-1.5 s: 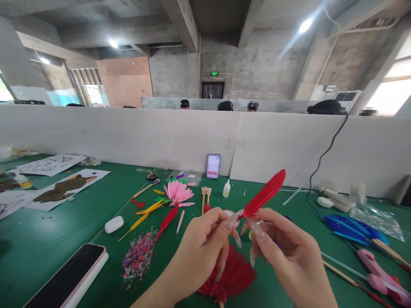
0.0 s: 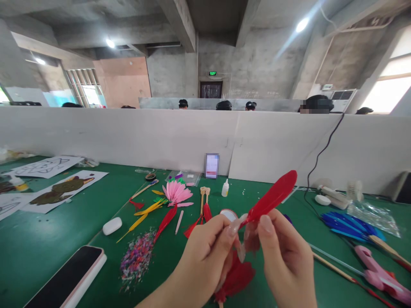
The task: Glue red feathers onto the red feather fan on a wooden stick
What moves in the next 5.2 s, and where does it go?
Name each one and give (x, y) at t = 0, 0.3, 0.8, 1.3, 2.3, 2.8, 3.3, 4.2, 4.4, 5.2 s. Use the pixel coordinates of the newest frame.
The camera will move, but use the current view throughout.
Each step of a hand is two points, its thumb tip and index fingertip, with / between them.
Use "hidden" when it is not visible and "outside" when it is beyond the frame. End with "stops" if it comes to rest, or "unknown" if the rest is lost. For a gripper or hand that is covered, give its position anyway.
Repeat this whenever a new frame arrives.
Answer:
single red feather: (270, 198) (272, 199) (277, 202) (259, 198) (259, 201) (248, 204) (242, 207) (238, 210) stops
left hand: (237, 221)/(236, 251) (241, 227)/(234, 258) (230, 227)/(236, 230) (238, 238)/(241, 248) (239, 237)/(239, 269) (237, 248)/(239, 267) (237, 256)/(238, 271) (240, 256)/(239, 267) (239, 256)/(237, 269) (232, 255)/(233, 265)
right hand: (259, 218)/(248, 233) (258, 215)/(252, 235) (258, 213)/(255, 235) (249, 222)/(252, 247) (252, 221)/(252, 249) (247, 225)/(246, 253) (243, 225)/(251, 258) (241, 228)/(255, 262) (240, 229)/(254, 264) (238, 226)/(248, 258)

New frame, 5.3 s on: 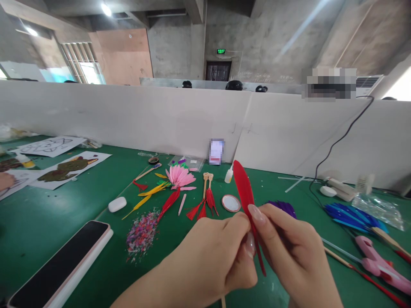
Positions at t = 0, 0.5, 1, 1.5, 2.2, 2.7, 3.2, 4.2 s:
left hand: (242, 242)/(242, 250) (247, 240)/(247, 252) (249, 242)/(247, 249) (250, 240)/(246, 250) (247, 239)/(245, 247) (247, 235)/(246, 246) (244, 234)/(244, 246) (243, 233)/(246, 245)
right hand: (250, 214)/(259, 246) (251, 214)/(260, 246) (253, 214)/(262, 247) (254, 211)/(265, 246) (254, 214)/(258, 243) (251, 214)/(255, 243) (250, 211)/(253, 236) (249, 209)/(251, 237)

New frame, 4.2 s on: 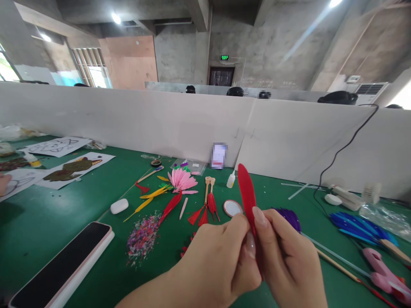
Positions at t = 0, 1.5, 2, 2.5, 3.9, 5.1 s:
single red feather: (249, 198) (259, 195) (260, 201) (264, 200) (259, 194) (259, 192)
left hand: (246, 241)/(249, 253) (234, 193)/(223, 211) (233, 195)/(225, 212) (230, 193)/(228, 209) (229, 190)/(231, 203) (230, 189)/(231, 204)

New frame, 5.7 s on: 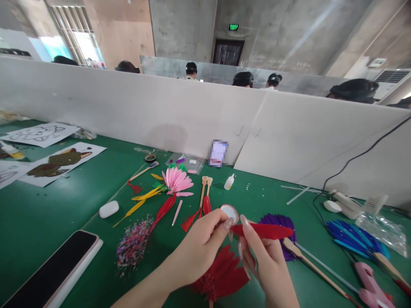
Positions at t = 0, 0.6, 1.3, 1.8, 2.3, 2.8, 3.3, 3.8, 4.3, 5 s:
single red feather: (263, 231) (271, 243) (254, 217) (252, 214) (259, 216) (254, 215) (259, 220) (261, 221) stops
left hand: (231, 221)/(228, 239) (229, 224)/(231, 230) (239, 233)/(235, 246) (238, 237)/(237, 252) (240, 238)/(239, 251) (237, 242)/(235, 254) (238, 244)/(240, 257) (233, 246)/(243, 252) (230, 247)/(239, 255) (233, 238)/(239, 247)
right hand: (241, 222)/(242, 249) (241, 230)/(236, 247) (242, 221)/(241, 231) (243, 223)/(240, 233) (249, 221)/(247, 234) (248, 222)/(240, 233) (254, 223)/(250, 237) (251, 225)/(254, 241) stops

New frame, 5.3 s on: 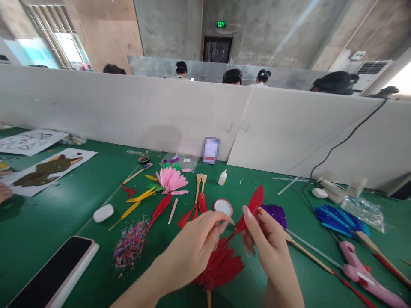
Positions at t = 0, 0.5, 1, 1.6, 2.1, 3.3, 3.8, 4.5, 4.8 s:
single red feather: (250, 209) (248, 206) (248, 206) (250, 206) (250, 209) (277, 264) outside outside (247, 285)
left hand: (220, 227)/(230, 227) (221, 231)/(231, 233) (219, 231)/(230, 232) (224, 229)/(232, 230) (220, 222)/(228, 222) (139, 213)/(135, 226) (210, 282)/(220, 267) (218, 277)/(217, 272) (205, 283)/(205, 292)
right hand: (242, 212)/(244, 227) (237, 211)/(240, 226) (237, 212)/(238, 224) (239, 212)/(243, 228) (240, 212)/(245, 229) (256, 265)/(248, 267) outside (247, 299)/(235, 295) (236, 278)/(230, 269)

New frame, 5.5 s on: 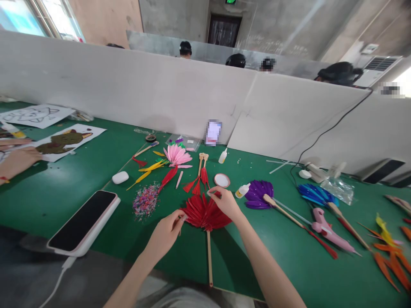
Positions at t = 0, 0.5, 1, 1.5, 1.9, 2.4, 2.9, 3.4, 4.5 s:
single red feather: (211, 204) (209, 207) (217, 206) (219, 207) (215, 210) (215, 210) (215, 210) stops
left hand: (183, 217)/(186, 221) (193, 212)/(193, 202) (205, 215)/(205, 200) (205, 215)/(206, 199) (204, 212)/(205, 198) (204, 214)/(207, 199) (204, 216)/(205, 198) (204, 216)/(205, 200) (200, 209)/(202, 199)
right hand: (208, 193)/(208, 193) (206, 197)/(207, 196) (218, 191)/(218, 189) (223, 196)/(219, 193) (213, 200)/(218, 191) (211, 202)/(215, 192) (214, 198)/(214, 199) (214, 197)/(215, 198) (220, 195)/(219, 196)

